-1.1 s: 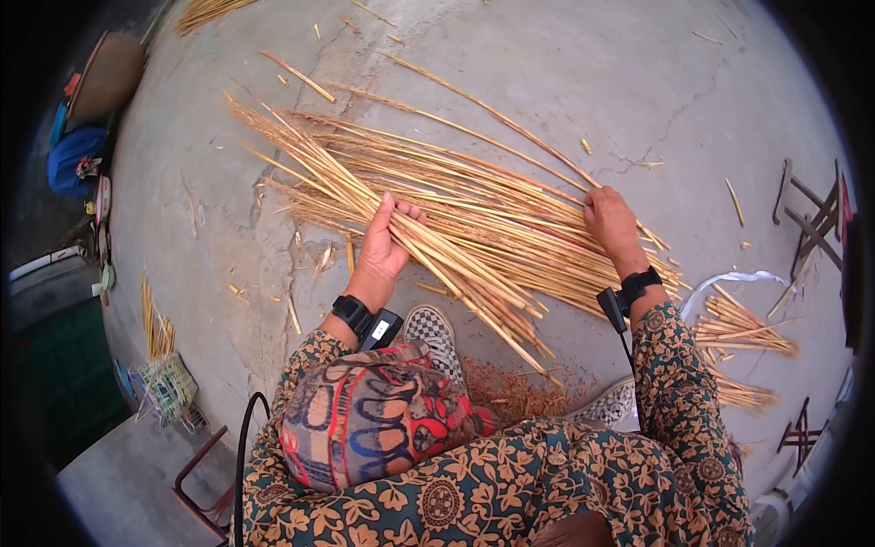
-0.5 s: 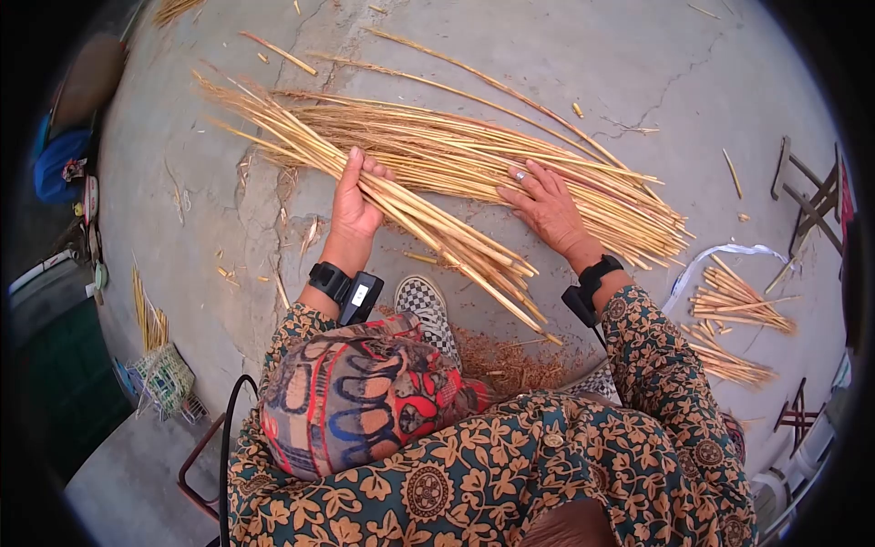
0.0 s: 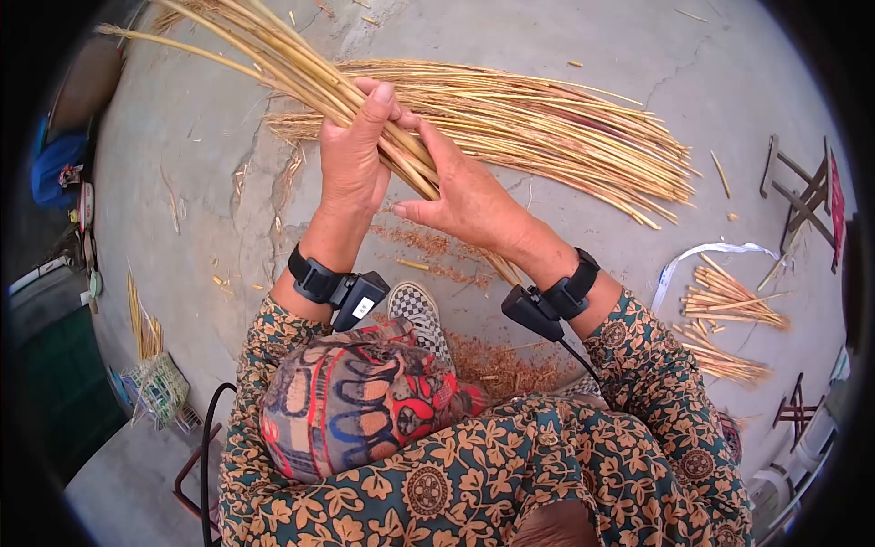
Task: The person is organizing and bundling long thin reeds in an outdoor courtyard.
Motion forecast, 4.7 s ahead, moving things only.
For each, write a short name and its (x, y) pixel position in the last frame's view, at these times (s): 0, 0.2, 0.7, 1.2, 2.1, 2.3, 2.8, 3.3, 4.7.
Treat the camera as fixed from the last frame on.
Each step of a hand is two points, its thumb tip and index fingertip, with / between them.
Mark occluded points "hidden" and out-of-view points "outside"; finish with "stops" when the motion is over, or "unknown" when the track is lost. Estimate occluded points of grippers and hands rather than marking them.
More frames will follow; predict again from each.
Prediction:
small bundle of long reeds: (349, 107) (430, 47) (704, 129) (443, 63) hidden (840, 288) (759, 289) (746, 317) (744, 237)
left hand: (384, 85)/(381, 88) (455, 61)/(454, 17) (538, 165)/(526, 50) (538, 120)/(528, 108) (469, 168)/(471, 152) (440, 222)/(446, 215) (444, 251)/(445, 248) (442, 246)/(442, 245) (433, 251)/(435, 251)
right hand: (397, 203)/(412, 122) (429, 149)/(450, 108) (534, 189)/(544, 171) (465, 201)/(477, 179) unknown

